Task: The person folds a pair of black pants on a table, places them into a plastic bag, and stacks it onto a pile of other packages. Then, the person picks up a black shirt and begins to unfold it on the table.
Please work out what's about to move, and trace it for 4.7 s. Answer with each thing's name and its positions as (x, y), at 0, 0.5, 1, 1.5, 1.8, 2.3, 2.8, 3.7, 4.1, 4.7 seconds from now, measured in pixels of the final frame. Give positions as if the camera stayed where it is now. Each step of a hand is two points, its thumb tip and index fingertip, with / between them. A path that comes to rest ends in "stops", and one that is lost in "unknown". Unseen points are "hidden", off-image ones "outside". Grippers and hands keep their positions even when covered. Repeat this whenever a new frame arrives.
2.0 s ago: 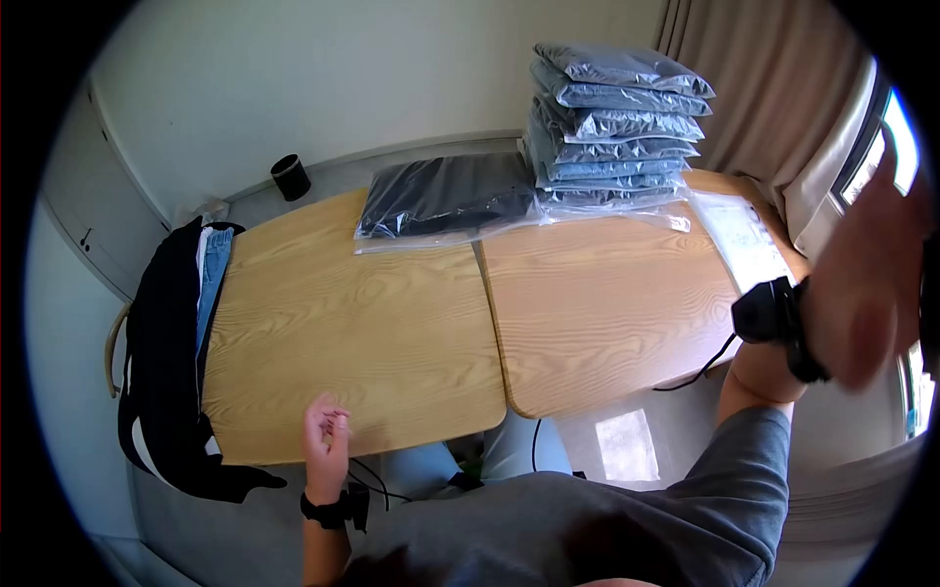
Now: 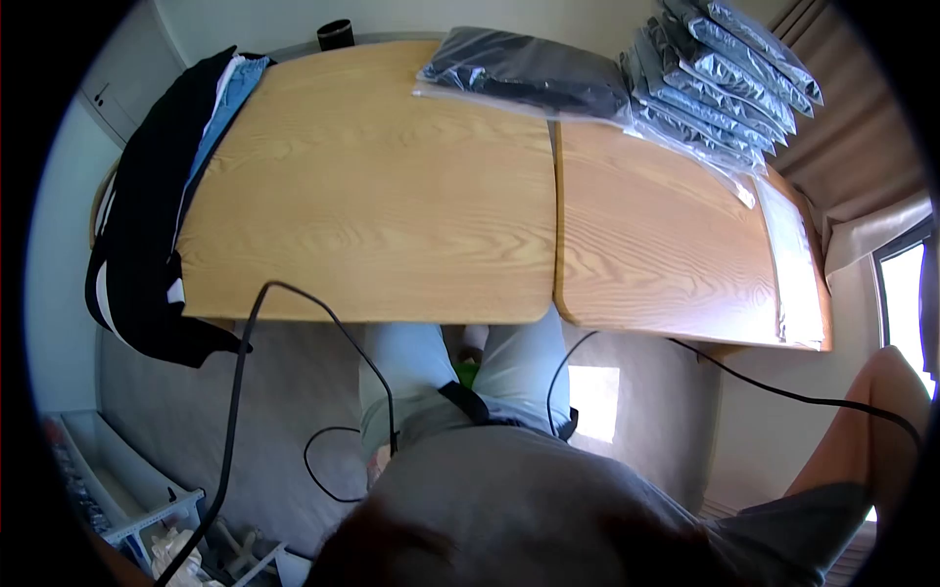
black pants: (147, 191) (147, 191) (147, 191) (147, 191) (147, 191) (138, 203) (173, 229) (186, 225) (204, 264) (249, 252)

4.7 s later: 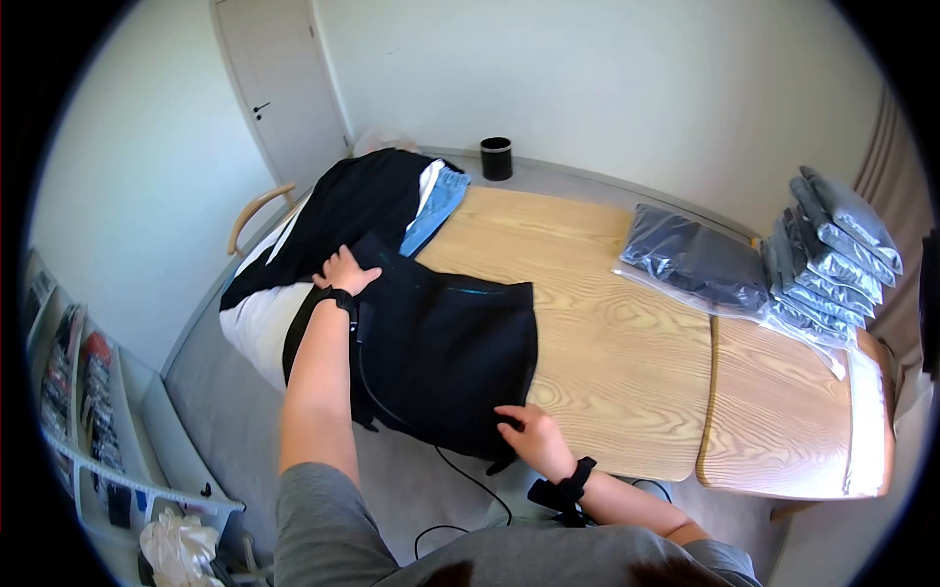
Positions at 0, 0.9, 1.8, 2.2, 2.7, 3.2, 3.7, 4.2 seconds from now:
black pants: (433, 360) (362, 430) (358, 439) (361, 434) (401, 467) (417, 481) (408, 476) (389, 477)
left hand: (377, 272)/(341, 245) (224, 443)/(199, 405) (213, 456)/(213, 442) (268, 429)/(253, 427) (355, 443)/(333, 437) (364, 455)/(343, 428) (335, 490)/(322, 460) (321, 482)/(312, 458)
right hand: (501, 424)/(499, 405) (485, 390)/(513, 352) (426, 352)/(419, 348) (370, 385)/(360, 379) (353, 425)/(355, 415) (349, 450)/(360, 425) (399, 486)/(379, 460) (397, 477)/(363, 449)

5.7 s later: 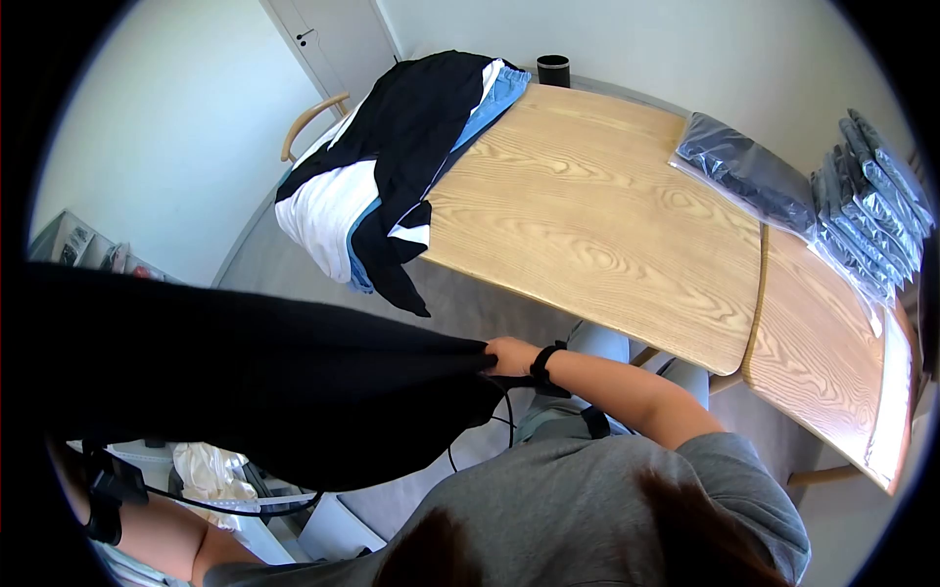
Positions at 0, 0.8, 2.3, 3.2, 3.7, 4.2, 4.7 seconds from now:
black pants: (264, 382) (787, 247) (721, 286) (734, 291) (738, 323) (769, 314) (724, 314)
left hand: (72, 352)/(47, 311) (175, 112)/(189, 102) (477, 178)/(454, 169) (494, 159)/(491, 119) (627, 282)/(648, 247) (620, 330)/(647, 292) (601, 324)/(624, 298)
right hand: (480, 376)/(476, 360) (894, 382)/(903, 366) (816, 414)/(828, 387) (863, 355)/(866, 358) (865, 403)/(862, 408) unknown

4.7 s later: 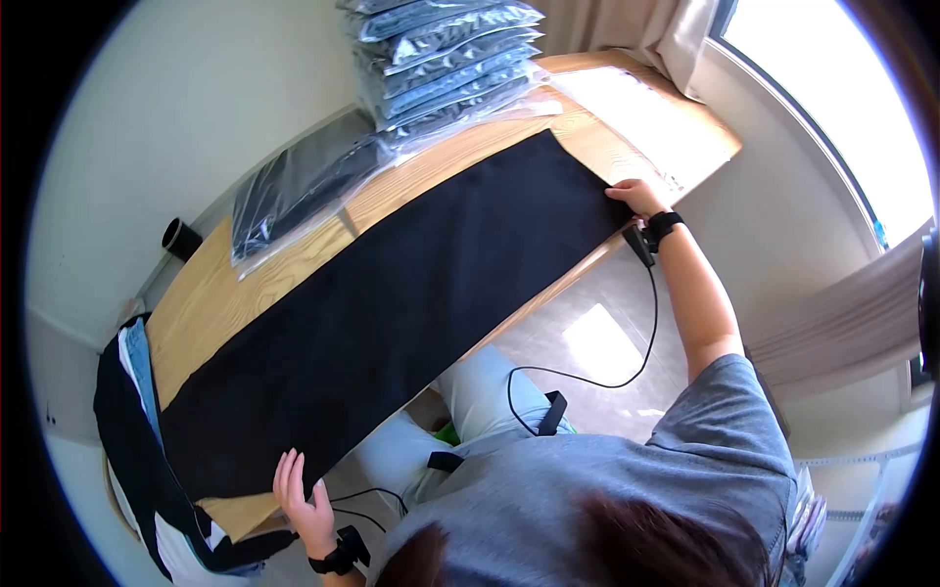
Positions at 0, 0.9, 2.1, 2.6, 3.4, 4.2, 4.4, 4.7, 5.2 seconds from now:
black pants: (404, 301) (363, 335) (307, 387) (305, 362) (392, 289) (404, 284) (408, 283) (411, 280) (421, 276)
left hand: (312, 485)/(298, 455) (314, 484)/(303, 454) (283, 483)/(278, 458) (256, 432)/(255, 446) (307, 425)/(281, 398) stops
right hand: (605, 187)/(608, 189) (602, 178)/(615, 162) (427, 369)/(393, 361) (452, 288)/(450, 279) (518, 277)/(515, 258) (636, 215)/(611, 198) (643, 219)/(623, 189) (635, 206)/(627, 184) (633, 197)/(628, 184)

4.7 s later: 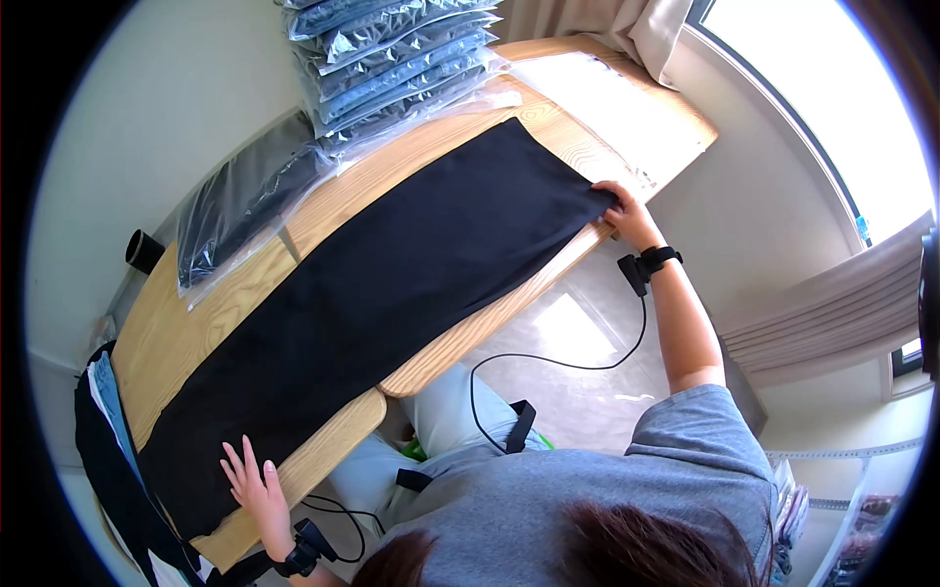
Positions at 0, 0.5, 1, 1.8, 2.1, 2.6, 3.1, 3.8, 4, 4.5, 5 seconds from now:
black pants: (360, 301) (367, 299) (375, 299) (320, 353) (299, 383) (283, 402) (274, 412) (340, 347) (343, 343) (335, 325) (289, 374)
left hand: (265, 461)/(242, 435) (263, 462)/(242, 436) (256, 470)/(212, 466) (255, 478)/(198, 466) (263, 502)/(237, 477) (270, 521)/(263, 509) (252, 525)/(246, 499) (250, 527)/(243, 496) (250, 524)/(248, 502) (218, 465)/(218, 483) (229, 506)/(222, 506)
right hand: (603, 209)/(594, 185) (601, 201)/(595, 185) (609, 183)/(583, 160) (435, 368)/(399, 341) (423, 389)/(387, 399) (363, 447)/(324, 438) (361, 415)/(336, 406) (593, 212)/(565, 195) (599, 200)/(576, 186) (567, 159)/(573, 162) (571, 152)/(572, 151)

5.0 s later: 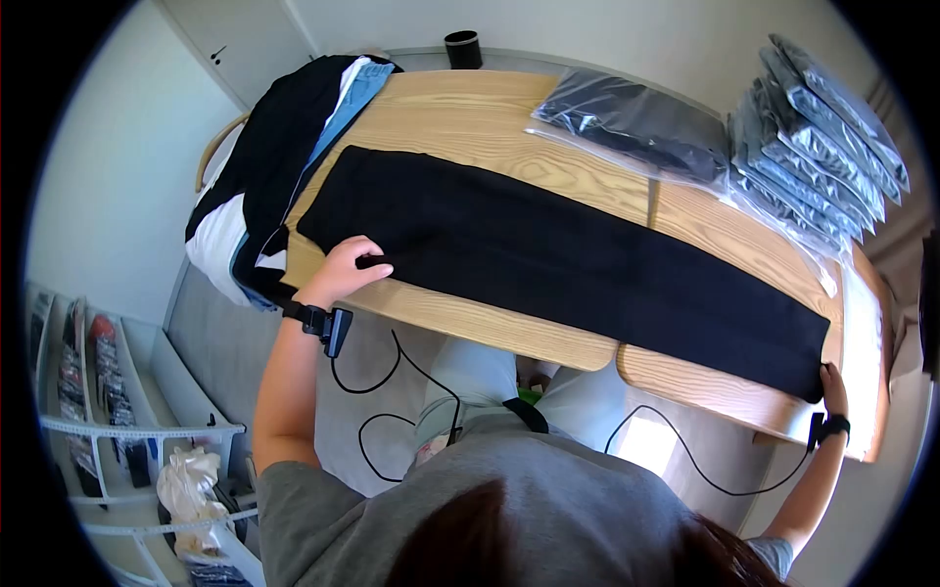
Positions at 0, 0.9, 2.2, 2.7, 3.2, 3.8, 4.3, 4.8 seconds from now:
black pants: (566, 264) (571, 278) (650, 304) (621, 295) (609, 298) (600, 283) (567, 268) (536, 251)
left hand: (387, 266)/(378, 258) (373, 241)/(371, 240) (489, 247)/(488, 239) (495, 266)/(487, 248) (499, 282)/(498, 246) (500, 247)/(517, 269) (518, 268)/(516, 271) (444, 183)/(466, 167)
right hand: (823, 364)/(822, 364) (828, 378)/(828, 380) (822, 383)/(824, 408) (826, 377)/(819, 388) (806, 236)/(817, 225) (520, 270)/(530, 254) (491, 333)/(481, 306) (477, 292)/(486, 250)

